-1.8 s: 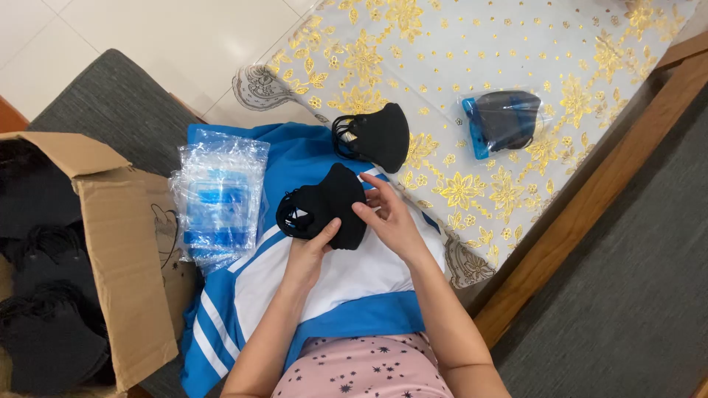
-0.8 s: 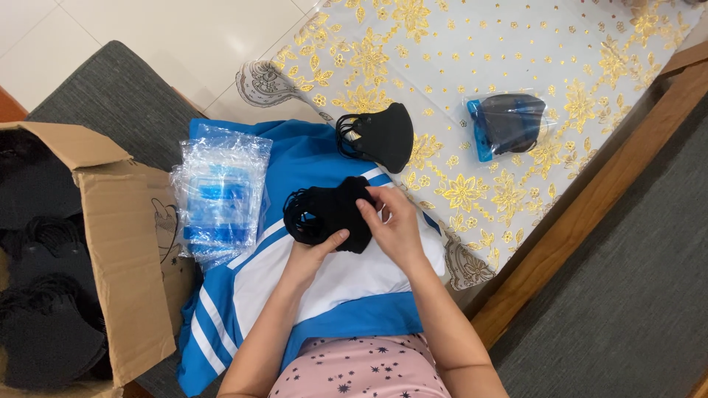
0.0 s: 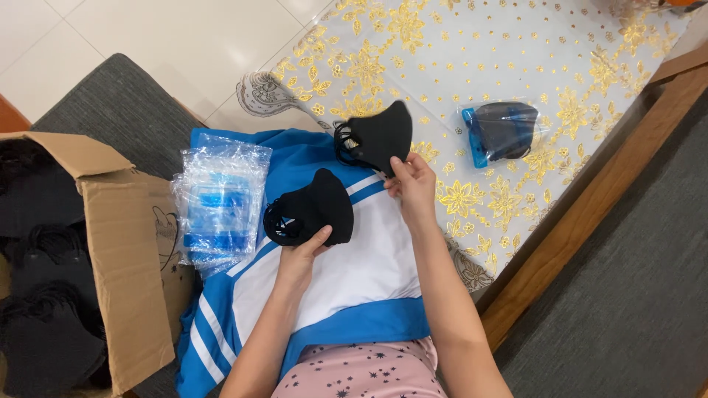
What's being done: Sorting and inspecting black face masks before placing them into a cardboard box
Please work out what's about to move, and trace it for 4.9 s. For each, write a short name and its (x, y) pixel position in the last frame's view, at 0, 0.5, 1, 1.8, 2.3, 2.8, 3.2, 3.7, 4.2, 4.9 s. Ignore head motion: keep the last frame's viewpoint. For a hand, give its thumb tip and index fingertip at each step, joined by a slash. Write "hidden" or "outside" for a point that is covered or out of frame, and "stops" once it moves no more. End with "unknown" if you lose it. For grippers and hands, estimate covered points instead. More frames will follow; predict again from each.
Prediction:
stack of black face masks: (313, 211) (315, 212) (318, 211) (330, 221) (333, 228) (318, 217) (319, 226) (311, 213) (314, 213) (321, 218)
black face mask: hidden hidden hidden hidden hidden (318, 210) (333, 202) (379, 142) stops
left hand: (334, 224)/(322, 215) (335, 224)/(323, 214) (338, 224)/(327, 214) (349, 232)/(341, 220) (354, 231)/(335, 218) (342, 219)/(324, 216) (347, 228)/(329, 219) (334, 222)/(317, 213) (336, 222)/(318, 214) (343, 225)/(324, 213)
right hand: (394, 160)/(394, 158) (398, 161)/(415, 148) (392, 161)/(416, 145) (359, 217)/(370, 183) (361, 206)/(359, 193) (344, 228)/(345, 223) (367, 211)/(367, 203) (400, 159)/(403, 159) (400, 162)/(416, 150) (355, 210)/(361, 190)

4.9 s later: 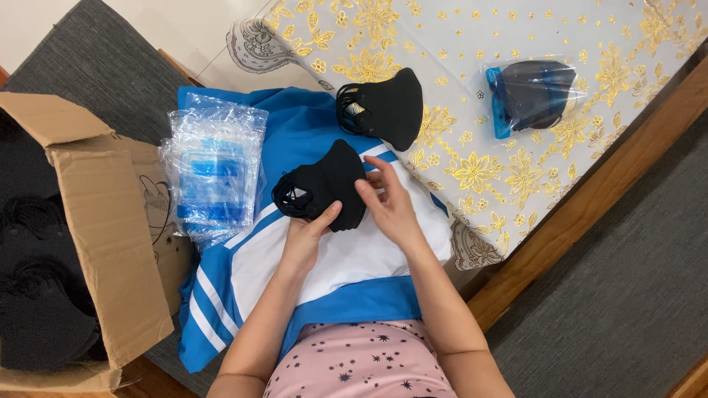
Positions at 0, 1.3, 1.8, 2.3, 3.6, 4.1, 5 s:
stack of black face masks: (323, 190) (324, 195) (316, 189) (310, 187) (328, 198) (332, 206) (315, 191)
black face mask: hidden (326, 189) (332, 189) (389, 106) stops
left hand: (346, 200)/(326, 184) (346, 201)/(334, 195) (339, 203)/(326, 194) (337, 198)/(318, 189) (351, 211)/(345, 199) (353, 215)/(340, 200) (343, 206)/(328, 199)
right hand: (360, 183)/(367, 160) (359, 198)/(361, 186) (373, 178)/(366, 172) (415, 124)/(423, 112) (353, 196)/(367, 156) (360, 185)/(356, 160) (348, 208)/(338, 199)

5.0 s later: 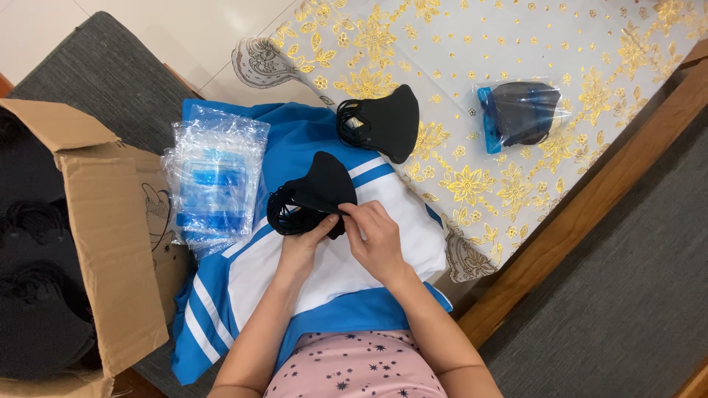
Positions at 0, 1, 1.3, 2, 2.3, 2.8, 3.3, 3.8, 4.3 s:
stack of black face masks: (314, 200) (310, 196) (313, 196) (328, 203) (340, 209) (337, 215) (321, 203) stops
black face mask: (312, 198) (385, 121) (385, 120) (386, 120) (386, 120) (386, 120) (386, 120) hidden hidden
black face mask: hidden hidden hidden hidden hidden hidden (325, 198) (387, 116) (384, 117)
left hand: (341, 215)/(327, 209) (335, 209)/(319, 196) (337, 210)/(322, 196) (355, 212)/(332, 198) (354, 226)/(346, 198) (351, 227)/(341, 205) (341, 220)/(331, 198) (335, 217)/(318, 193) (346, 211)/(320, 194)
right hand: (347, 216)/(338, 207) (406, 140)/(419, 128) (406, 141)/(423, 128) (365, 188)/(375, 164) (368, 197)/(375, 165) (360, 189)/(361, 183) (359, 205)/(358, 205) (407, 134)/(414, 139) (405, 136)/(415, 128)

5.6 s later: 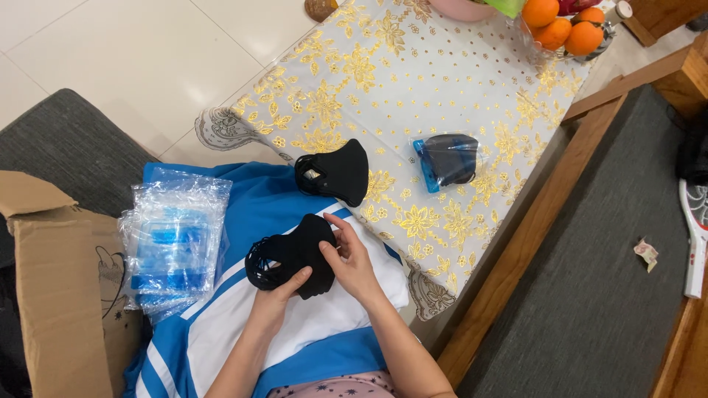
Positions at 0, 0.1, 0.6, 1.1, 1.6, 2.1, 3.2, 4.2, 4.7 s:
stack of black face masks: (293, 258) (296, 259) (296, 262) (281, 252) (278, 252) (278, 250) (288, 251) (295, 259) (277, 251)
black face mask: hidden hidden hidden (282, 247) (330, 196) (337, 170) stops
left hand: (308, 268)/(302, 248) (311, 271)/(306, 250) (313, 272)/(306, 251) (297, 261)/(294, 246) (303, 258)/(286, 245) (306, 257)/(283, 245) (311, 257)/(302, 247) (317, 266)/(306, 264) (308, 260)/(293, 253)
right hand: (323, 243)/(324, 216) (324, 238)/(321, 215) (318, 233)/(311, 222) (304, 262)/(307, 251) (350, 205)/(348, 203) (358, 181)/(364, 175) (319, 243)/(324, 215) (315, 238)/(318, 232) (311, 255)/(303, 249)

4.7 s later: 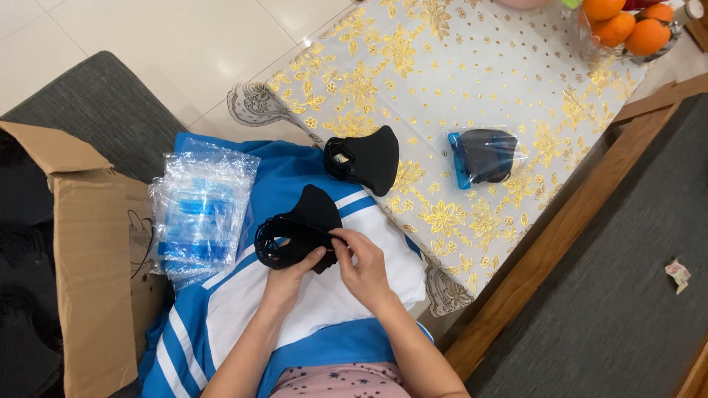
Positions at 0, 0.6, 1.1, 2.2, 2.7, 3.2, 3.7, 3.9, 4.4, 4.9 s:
stack of black face masks: (301, 232) (294, 230) (297, 231) (304, 232) (316, 241) (307, 239) (301, 233) stops
black face mask: (300, 230) (368, 152) (367, 156) (364, 156) (364, 156) (364, 156) (364, 156) (364, 156) hidden hidden
black face mask: hidden hidden hidden hidden hidden hidden (300, 226) (313, 218) (366, 155) (365, 152)
left hand: (331, 245)/(316, 236) (322, 240)/(302, 227) (327, 241)/(303, 226) (329, 242)/(317, 229) (343, 251)/(334, 240) (338, 245)/(325, 243) (328, 240)/(312, 239) (323, 238)/(309, 235) (323, 239)/(307, 229) (324, 239)/(308, 228)
right hand: (335, 240)/(328, 233) (384, 173)/(386, 170) (386, 174)/(402, 166) (359, 190)/(362, 166) (335, 222)/(342, 187) (338, 218)/(337, 213) (337, 233)/(331, 226) (356, 213)/(349, 207) (384, 176)/(384, 176) (365, 174)/(376, 147)

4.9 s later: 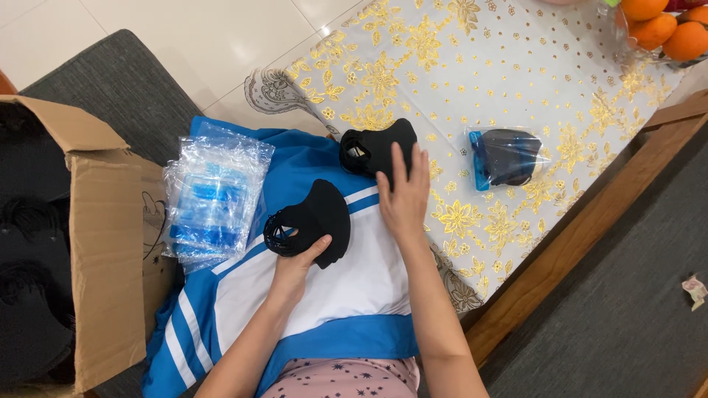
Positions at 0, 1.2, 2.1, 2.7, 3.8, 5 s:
stack of black face masks: (311, 226) (325, 230) (325, 237) (316, 227) (305, 222) (315, 224)
black face mask: hidden hidden hidden (316, 224) (389, 145) (383, 151)
left hand: (336, 234)/(320, 221) (346, 246)/(339, 231) (351, 247)/(341, 231) (337, 236)/(329, 227) (328, 234)/(315, 222) (337, 238)/(323, 224)
right hand: (381, 170)/(395, 143) (354, 224)/(363, 190) (353, 207)/(351, 185) (347, 215)/(347, 187) (404, 166)/(404, 163) (501, 337)/(504, 349)

